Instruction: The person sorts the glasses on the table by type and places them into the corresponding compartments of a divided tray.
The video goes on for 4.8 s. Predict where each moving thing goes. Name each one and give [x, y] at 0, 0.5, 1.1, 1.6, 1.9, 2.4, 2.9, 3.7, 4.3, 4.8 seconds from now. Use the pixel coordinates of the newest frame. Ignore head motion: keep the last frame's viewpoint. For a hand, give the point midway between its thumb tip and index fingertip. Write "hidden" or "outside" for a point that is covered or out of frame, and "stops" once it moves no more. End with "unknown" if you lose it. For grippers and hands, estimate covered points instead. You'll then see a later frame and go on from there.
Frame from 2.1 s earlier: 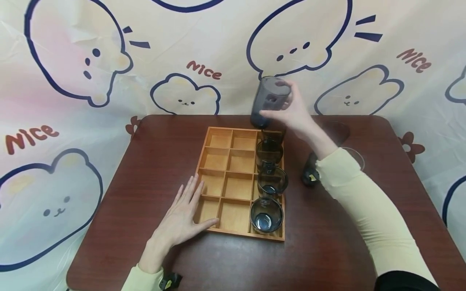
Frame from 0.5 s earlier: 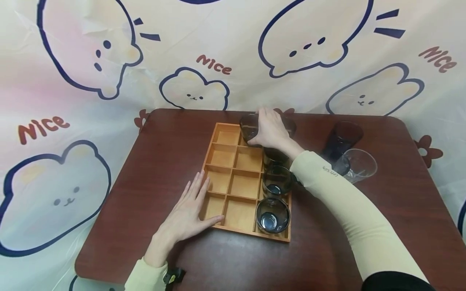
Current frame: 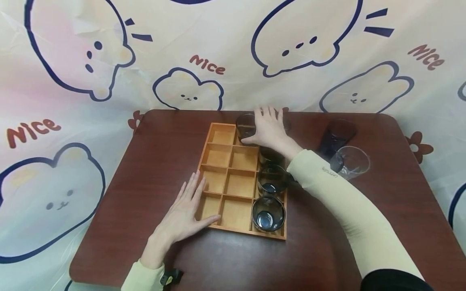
tall smoky dark glass: [336, 137] [336, 137] [336, 137] [336, 137] [338, 136] [342, 131] [336, 124] [325, 110] [280, 118] [247, 130]
right hand: [243, 124] [306, 101] [346, 121] [335, 130] [330, 133] [339, 123] unknown

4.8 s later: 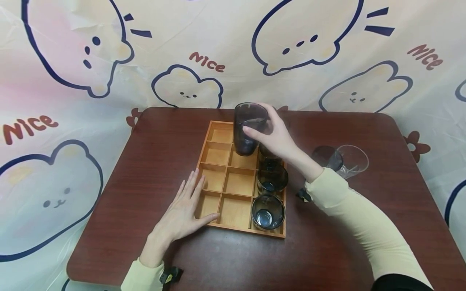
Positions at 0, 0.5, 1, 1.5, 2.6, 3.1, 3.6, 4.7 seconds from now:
tall smoky dark glass: [248, 129] [241, 141] [240, 147] stops
tall smoky dark glass: [325, 159] [325, 159] [325, 159] [325, 159] [325, 159] [326, 165] [325, 161] [319, 129]
right hand: [243, 117] [232, 139] [234, 145] [236, 147] [317, 142] [315, 160] [316, 159] [321, 112]

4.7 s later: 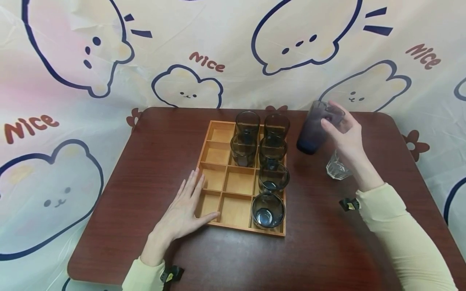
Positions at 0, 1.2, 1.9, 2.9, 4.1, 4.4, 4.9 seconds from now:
tall smoky dark glass: [318, 128] [241, 159] [233, 170] [237, 172] stops
right hand: [320, 111] [234, 148] [224, 172] [229, 170] [350, 154] [350, 159] [342, 157]

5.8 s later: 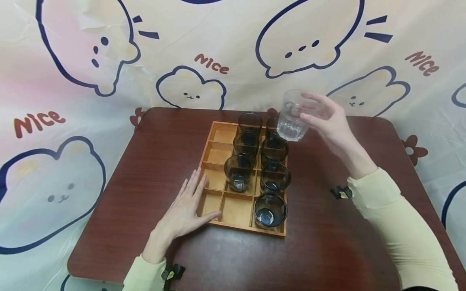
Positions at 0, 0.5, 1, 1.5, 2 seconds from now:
clear faceted glass: [296, 116] [251, 113] [230, 112] [225, 121] [223, 125]
right hand: [296, 104] [249, 98] [223, 101] [220, 116] [218, 121]

